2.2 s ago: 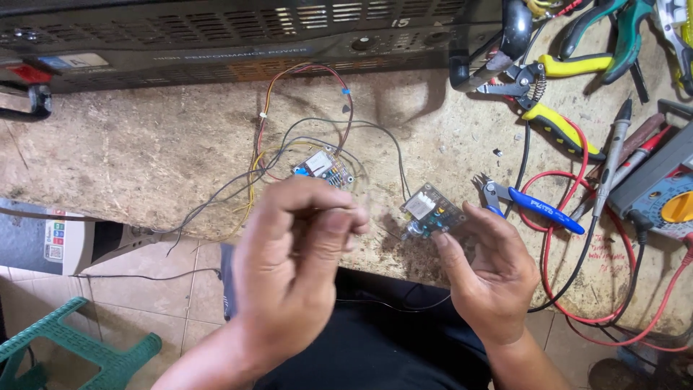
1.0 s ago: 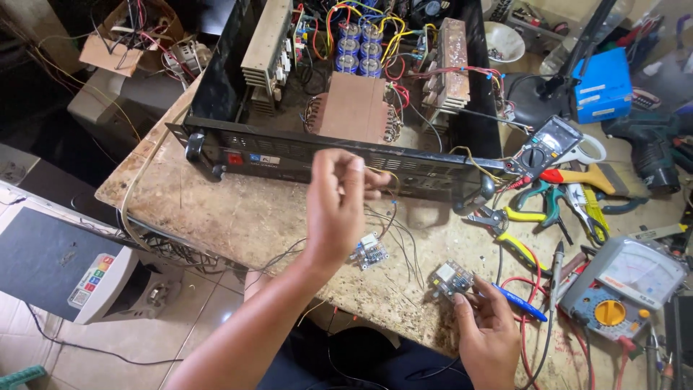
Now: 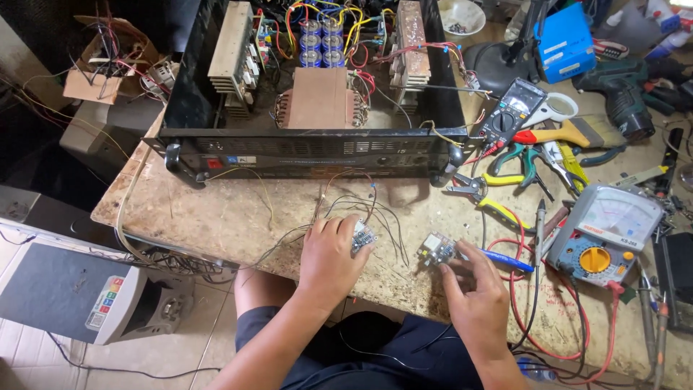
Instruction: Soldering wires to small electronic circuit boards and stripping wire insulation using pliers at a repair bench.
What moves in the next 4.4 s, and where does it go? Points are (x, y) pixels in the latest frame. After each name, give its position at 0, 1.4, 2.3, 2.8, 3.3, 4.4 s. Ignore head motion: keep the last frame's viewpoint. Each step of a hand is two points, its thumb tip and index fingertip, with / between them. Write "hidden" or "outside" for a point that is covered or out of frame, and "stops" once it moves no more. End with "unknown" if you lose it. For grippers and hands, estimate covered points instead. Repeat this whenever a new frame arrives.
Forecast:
small circuit board with red and yellow wires: (361, 235) (433, 244) (437, 249) (437, 249) (437, 249) (420, 244)
small circuit board with black cable: (436, 250) (448, 257) (497, 245) (482, 255) (505, 252) (470, 256)
loose thin black wires: (338, 202) (347, 203) (353, 216) (353, 216) (316, 205) (320, 193)
left hand: (372, 246)/(355, 217) (348, 212)/(339, 211) (307, 206)/(305, 173) (305, 206)/(289, 180) (384, 227)/(387, 217) (437, 265)/(422, 237)
right hand: (444, 271)/(458, 244) (448, 276)/(464, 220) (516, 242)/(514, 223) (489, 260)/(494, 237) (532, 252)/(512, 234) (484, 261)/(480, 234)

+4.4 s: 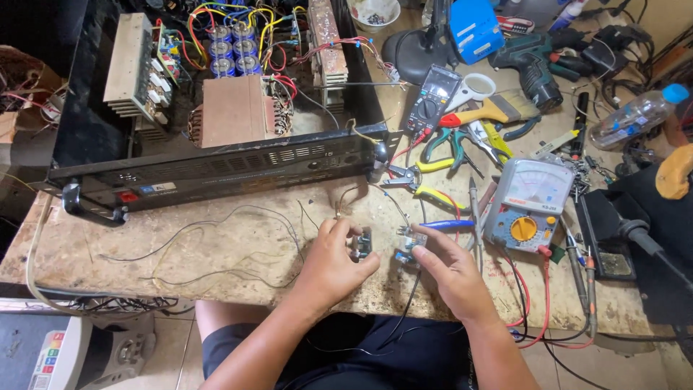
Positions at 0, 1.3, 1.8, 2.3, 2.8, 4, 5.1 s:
small circuit board with red and yellow wires: (361, 243) (378, 251) (379, 252) (382, 253) (385, 253) (349, 307) (326, 254)
small circuit board with black cable: (409, 246) (407, 249) (410, 247) (410, 250) (408, 247) (381, 253) (381, 253)
left hand: (379, 261)/(362, 235) (401, 265)/(366, 230) (403, 268)/(367, 230) (376, 253)/(376, 237) (379, 250)/(382, 237) (337, 309)/(356, 272) (338, 256)/(329, 237)
right hand: (422, 249)/(416, 222) (415, 259)/(420, 231) (418, 218)/(418, 202) (431, 262)/(434, 243) (416, 261)/(426, 234) (372, 247)/(346, 246) (406, 244)/(397, 234)

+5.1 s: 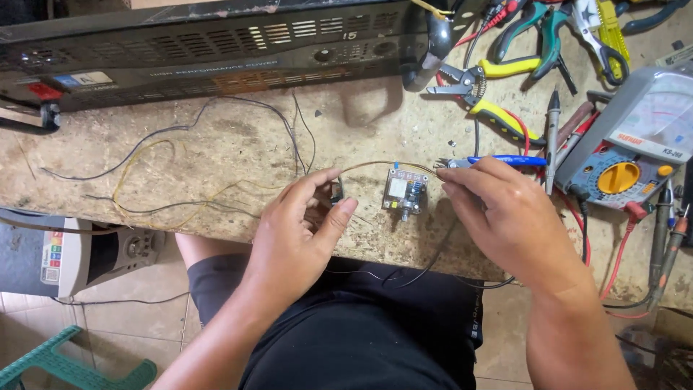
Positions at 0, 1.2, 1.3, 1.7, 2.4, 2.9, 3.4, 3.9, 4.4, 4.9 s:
small circuit board with red and yellow wires: (337, 192) (309, 191) (309, 191) (309, 191) (309, 191) (309, 191) (309, 191) (309, 191) hidden hidden
yellow-handled wire stripper: (478, 87) (478, 87) (478, 87) (478, 87) (478, 87) (479, 85) outside (544, 234) (445, 189) (450, 197)
blue-handled flush cutters: (487, 164) (487, 164) (487, 164) (487, 164) (476, 178) (482, 174) stops
left hand: (353, 205)/(341, 173) (437, 155)/(446, 150) (439, 156)/(445, 149) (435, 163)/(433, 158) (427, 145)/(426, 142) (424, 145)/(425, 136) (424, 159)/(431, 150) (426, 143)/(424, 146) (432, 150)/(429, 152) (429, 154)/(426, 158)
right hand: (448, 191)/(438, 174) (483, 160)/(475, 145) (479, 161)/(470, 151) (480, 161)/(471, 153) (476, 215)/(491, 202) (500, 119)/(504, 107) outside/(678, 26) (566, 262)/(524, 221) (452, 217)/(449, 183) (453, 216)/(440, 202)

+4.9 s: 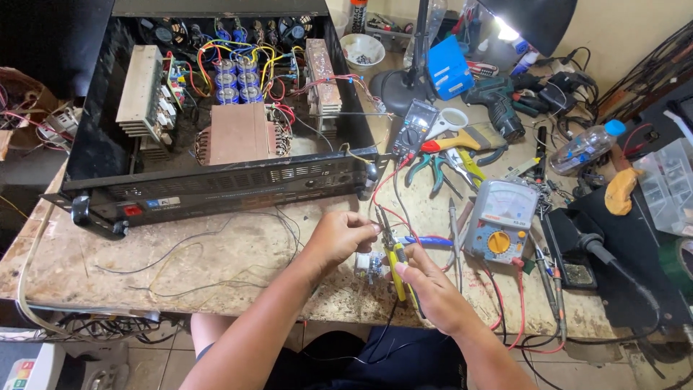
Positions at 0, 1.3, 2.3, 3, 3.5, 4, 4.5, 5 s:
left hand: (379, 231)/(378, 234) (370, 217)/(372, 212) (357, 222)/(362, 214) (364, 223)/(368, 220) (362, 222)/(367, 219) (362, 221)/(366, 220) (370, 237)/(373, 237) (372, 240)/(371, 242)
right hand: (400, 266)/(392, 262) (401, 276)/(388, 268) (398, 278)/(380, 271) (394, 287)/(379, 280) (396, 289)/(380, 280) (390, 289)/(377, 284) (392, 289)/(374, 289) (391, 290)/(373, 290)

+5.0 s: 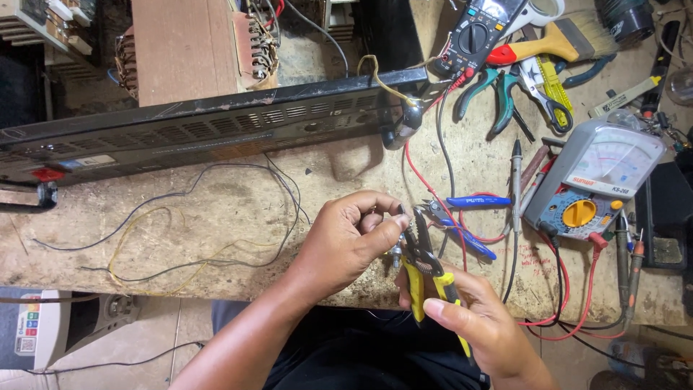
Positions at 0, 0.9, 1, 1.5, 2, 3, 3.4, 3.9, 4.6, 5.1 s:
left hand: (405, 221)/(402, 222) (386, 216)/(389, 201) (385, 217)/(390, 198) (382, 220)/(391, 206) (395, 217)/(398, 205) (392, 220)/(396, 216) (384, 225)/(391, 220) (385, 229)/(392, 225) (380, 230)/(387, 223) (380, 228)/(385, 220)
right hand: (429, 303)/(400, 288) (432, 300)/(405, 278) (435, 300)/(405, 281) (433, 299)/(401, 288) (431, 298)/(402, 291) (423, 301)/(400, 286) (419, 302)/(402, 301) (420, 302)/(401, 302) (414, 301)/(399, 283) (412, 297)/(401, 265)

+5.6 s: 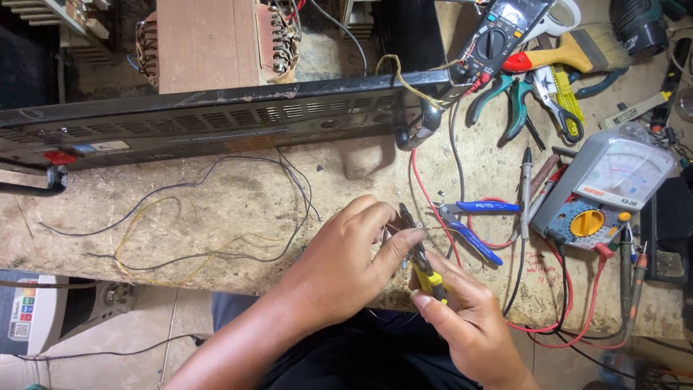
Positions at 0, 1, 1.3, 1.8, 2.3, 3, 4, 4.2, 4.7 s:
yellow-handled wire stripper: (422, 265) (503, 234) (476, 196) (480, 194) (480, 194) (480, 194) (480, 194) (490, 197) (449, 251)
left hand: (417, 237)/(389, 237) (399, 218)/(384, 193) (400, 219)/(394, 217) (410, 229)/(404, 237) (406, 238)/(411, 240) (400, 246)/(413, 240) (399, 213)/(401, 200) (394, 209)/(392, 204) (388, 206)/(393, 196)
right hand: (419, 298)/(420, 253) (472, 251)/(500, 201) (454, 220)/(492, 179) (433, 237)/(430, 234) (427, 244)/(431, 245) (426, 247)/(428, 240) (447, 264)/(484, 243) (481, 250)/(494, 236) (498, 318)/(440, 279)

